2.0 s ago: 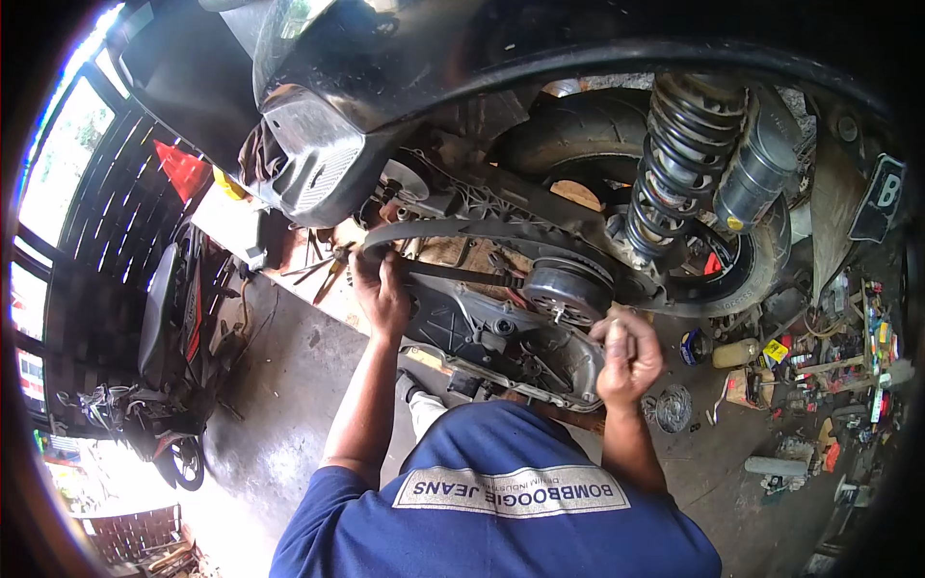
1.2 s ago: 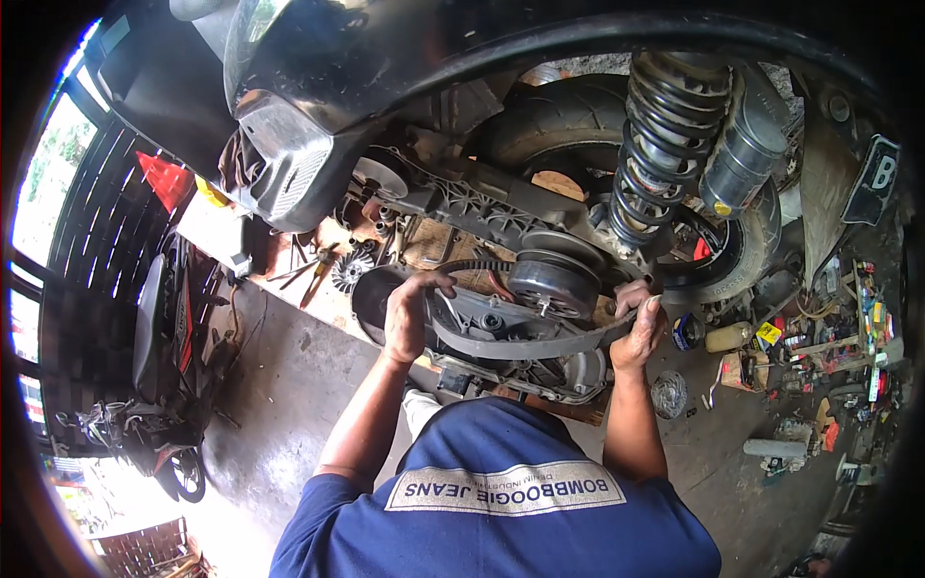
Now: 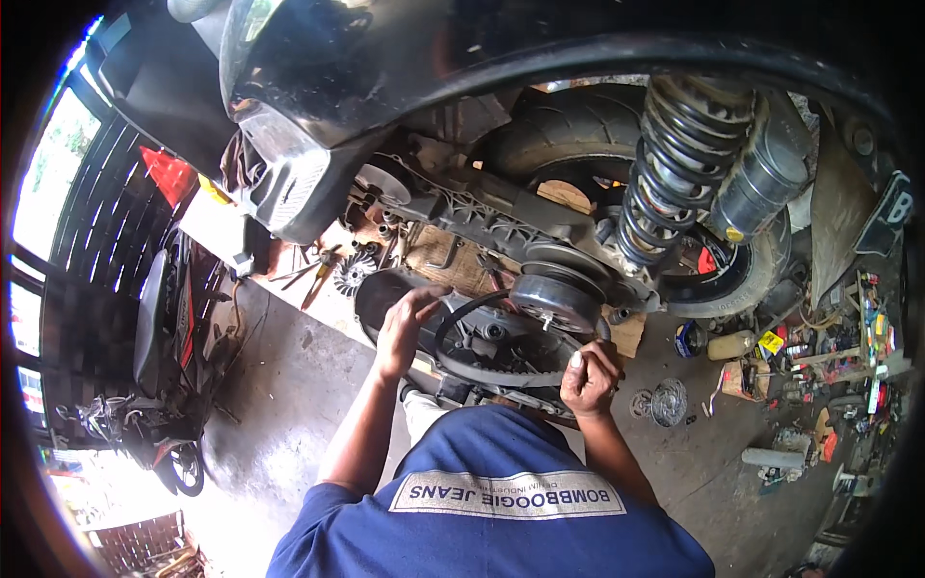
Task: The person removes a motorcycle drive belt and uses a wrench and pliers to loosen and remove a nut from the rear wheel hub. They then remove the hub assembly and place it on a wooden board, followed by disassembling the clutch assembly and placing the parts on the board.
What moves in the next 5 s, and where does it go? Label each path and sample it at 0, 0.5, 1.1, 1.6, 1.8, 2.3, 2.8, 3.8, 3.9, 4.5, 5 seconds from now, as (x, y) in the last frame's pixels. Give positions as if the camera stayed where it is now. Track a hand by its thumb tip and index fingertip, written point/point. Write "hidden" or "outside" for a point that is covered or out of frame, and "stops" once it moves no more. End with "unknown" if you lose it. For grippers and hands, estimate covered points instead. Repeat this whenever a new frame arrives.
black toothed drive belt: (513, 344) (459, 355) (257, 375) (215, 312) (195, 296) (202, 242) (226, 224) stops
left hand: (405, 306)/(438, 291) (441, 403)/(421, 364) (203, 440)/(204, 414) (205, 373)/(197, 370) (196, 356)/(192, 361) (223, 257)/(219, 269) (258, 243)/(249, 236) (367, 315)/(366, 301) (374, 310)/(370, 297) stops
right hand: (575, 352)/(579, 366) (514, 382)/(520, 378) (420, 360)/(429, 313) (379, 362)/(372, 336) (374, 356)/(368, 334) (343, 357)/(340, 338) (358, 365)/(358, 347) (432, 371)/(438, 355) (460, 369)/(468, 373) (581, 353)/(587, 351) (616, 311)/(635, 309)

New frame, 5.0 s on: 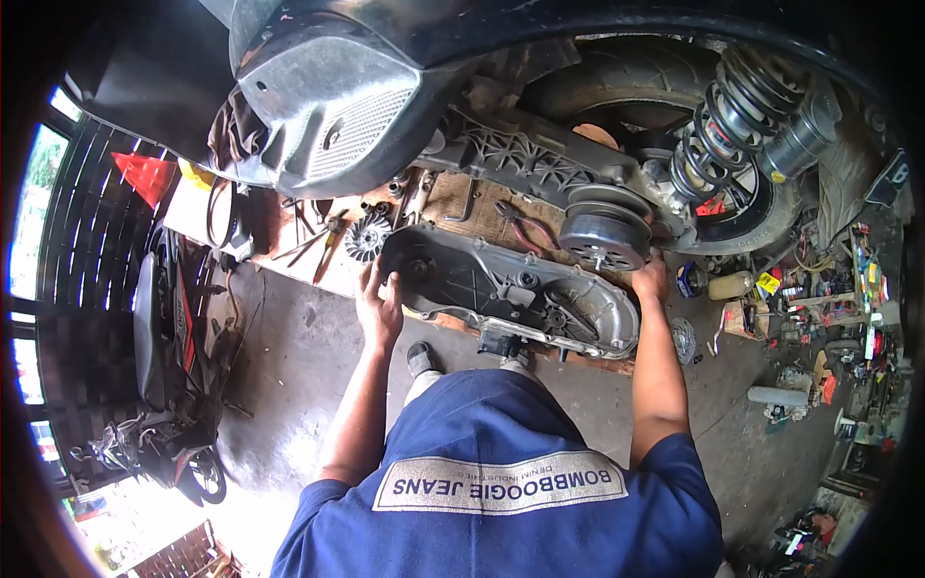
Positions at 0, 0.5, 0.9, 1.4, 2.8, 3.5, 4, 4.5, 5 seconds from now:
metal ratchet wrench: (569, 315) (569, 315) (571, 310) (573, 305) (519, 325) (537, 336) (469, 333) (401, 360) (418, 348)
long dark metal socket: hidden (630, 291) (525, 313) (459, 317) (492, 325) (500, 319) (427, 341) (387, 355) (402, 349)
left hand: (394, 274)/(381, 257) (433, 287)/(422, 259) (525, 334)/(529, 294) (471, 329)/(464, 304) (498, 338)/(508, 318) (521, 350)/(519, 316) (449, 368)/(446, 343) (396, 397)/(388, 380) (410, 386)/(400, 368)
right hand: (633, 252)/(650, 249) (636, 288)/(646, 287) (528, 324)/(534, 305) (567, 305)/(579, 291) (520, 337)/(520, 296) (551, 353)/(555, 322) (528, 268)/(530, 253) (519, 225)/(534, 218) (537, 246)/(541, 224)

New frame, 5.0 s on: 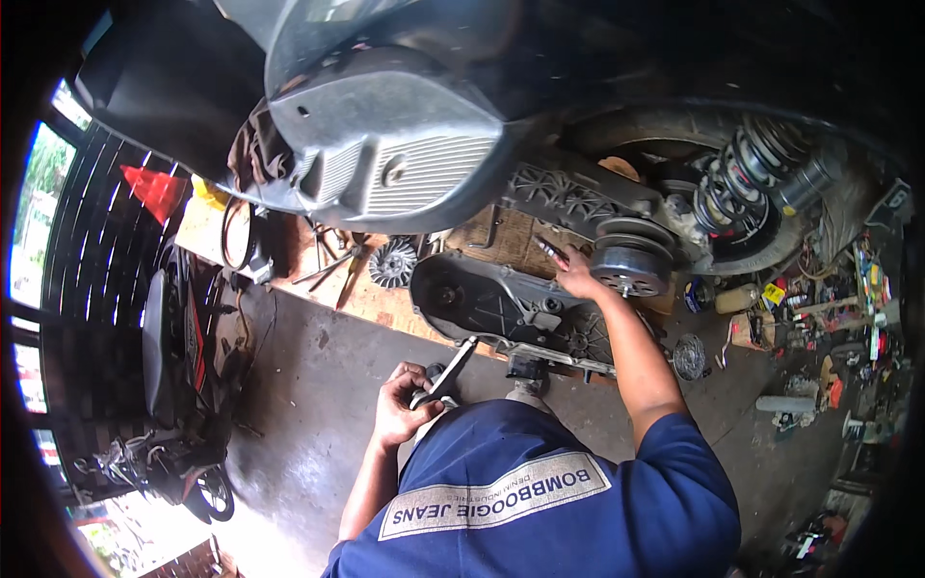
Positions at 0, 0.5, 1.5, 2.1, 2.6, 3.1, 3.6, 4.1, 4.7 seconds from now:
red-handled pliers: (555, 254) (641, 333) (696, 349) (701, 339) (697, 354) (681, 359) (701, 373) (696, 366) (690, 409)
metal ratchet wrench: (448, 373) (589, 375) (636, 345) (633, 342) (629, 347) (615, 371) (635, 377) (630, 372) (624, 400)
long dark metal socket: (434, 374) (561, 371) (615, 308) (613, 302) (609, 307) (553, 276) (547, 259) (541, 242) (541, 242)
left hand: (442, 410)/(431, 393) (566, 397)/(574, 368) (603, 352)/(602, 255) (599, 350)/(613, 253) (606, 353)/(605, 300) (558, 283)/(553, 277) (530, 246)/(524, 241) (430, 236)/(430, 232) (432, 197)/(417, 190)
right hand: (557, 271)/(560, 249) (628, 354)/(634, 346) (664, 348)/(672, 337) (664, 339)/(669, 337) (658, 347)/(668, 341) (643, 360)/(650, 364) (664, 374)/(674, 371) (662, 370)/(673, 364) (660, 405)/(669, 403)

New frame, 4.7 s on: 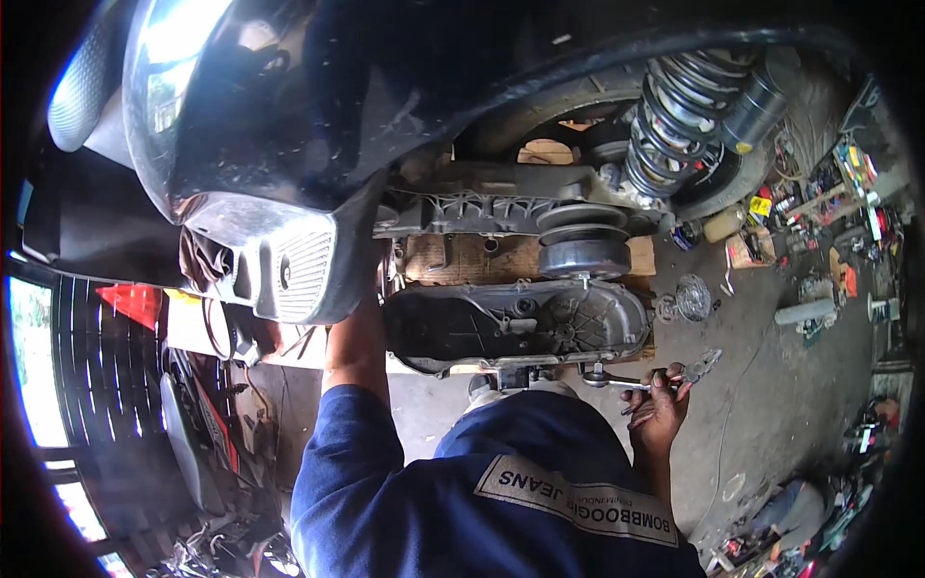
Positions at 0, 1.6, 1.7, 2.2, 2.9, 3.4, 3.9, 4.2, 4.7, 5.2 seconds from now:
red-handled pliers: (691, 376) (674, 337) (674, 335) (681, 326) (687, 302) (683, 284) (682, 281) (676, 281) (670, 281) (729, 396)
metal ratchet wrench: (622, 381) (596, 375) (598, 373) (605, 364) (612, 320) (607, 311) (609, 308) (607, 310) (605, 308) (593, 295)
short chrome socket: hidden (554, 353) (558, 354) (571, 351) (581, 297) (582, 292) (579, 287) (582, 289) (581, 289) (572, 280)
left hand: (377, 232)/(361, 228) (569, 385)/(548, 335) (573, 390)/(552, 332) (576, 381)/(573, 317) (569, 329)/(555, 235) (575, 325)/(550, 230) (572, 323)/(556, 228) (575, 324)/(554, 227) (573, 324)/(531, 231) (574, 323)/(527, 228)
right hand: (660, 377)/(670, 371) (632, 357)/(644, 343) (632, 355)/(645, 342) (644, 342)/(654, 332) (648, 309)/(656, 300) (632, 298)/(649, 293) (638, 295)/(645, 291) (625, 300)/(640, 290) (622, 316)/(635, 293) (741, 381)/(737, 387)

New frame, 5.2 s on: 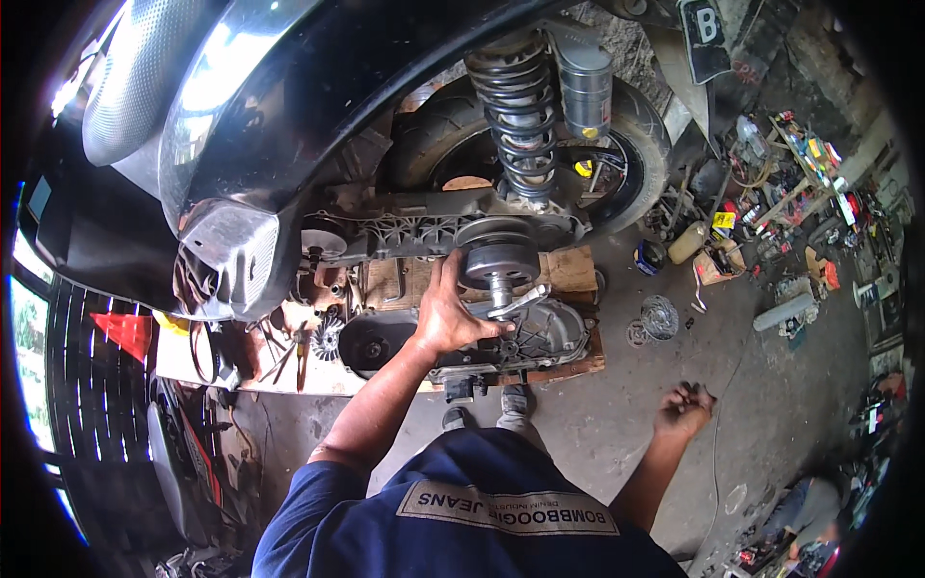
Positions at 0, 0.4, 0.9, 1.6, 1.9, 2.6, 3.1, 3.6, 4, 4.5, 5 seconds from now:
red-handled pliers: (691, 399) (740, 432) (648, 292) (642, 346) (605, 329) (585, 296) (541, 271) (541, 277) (542, 281) stops
metal ratchet wrench: (520, 302) (522, 303) (472, 308) (505, 303) (504, 302) (487, 308) (479, 311) (480, 314) (483, 327) (520, 332) (581, 286)
short chrome socket: (500, 290) (500, 292) (500, 289) hidden hidden (504, 295) (498, 293) (505, 291) (510, 293) (498, 323) (477, 319)
left hand: (506, 329)/(458, 247) (504, 329)/(457, 247) (506, 328)/(463, 247) (500, 325)/(498, 237) (495, 322)/(497, 238) (498, 328)/(494, 238) (498, 330)/(482, 240) (488, 339)/(482, 245) (435, 276)/(447, 270) (498, 324)/(507, 329) (477, 319)/(484, 318)
right hand: (701, 382)/(697, 388) (751, 423)/(735, 436) (600, 334)/(620, 305) (626, 361)/(636, 347) (539, 355)/(555, 336) (587, 325)/(588, 296) (528, 284)/(532, 269) (514, 292)/(491, 294) (509, 293)/(504, 297) (517, 314)/(526, 314) (566, 286)/(581, 269)

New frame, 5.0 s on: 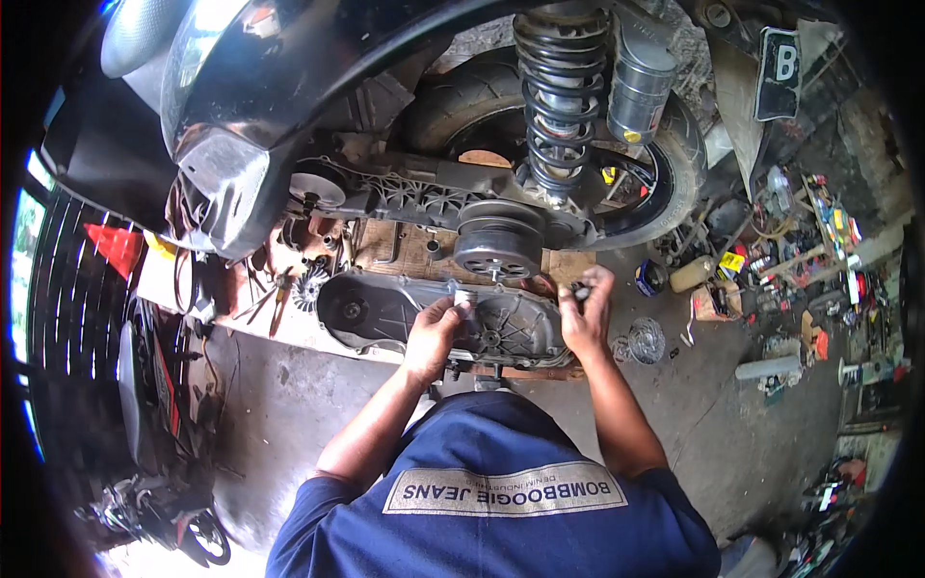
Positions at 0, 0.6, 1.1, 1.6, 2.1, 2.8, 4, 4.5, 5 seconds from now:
short chrome socket: (464, 302) (460, 330) (470, 307) (487, 282) stops
left hand: (463, 303)/(471, 303) (469, 330)/(464, 328) (485, 314)/(467, 308) (498, 286)/(479, 289) (471, 276)/(488, 282) (464, 282)/(492, 286) (477, 278)/(500, 281) (468, 279)/(502, 286) (467, 275)/(484, 285)
right hand: (562, 289)/(582, 275) (491, 279)/(482, 252) (480, 263)/(472, 242) (538, 274)/(544, 255) (530, 239)/(503, 240) (529, 239)/(499, 242) (536, 244)/(506, 245) (540, 260)/(495, 269) (504, 299)/(489, 300)

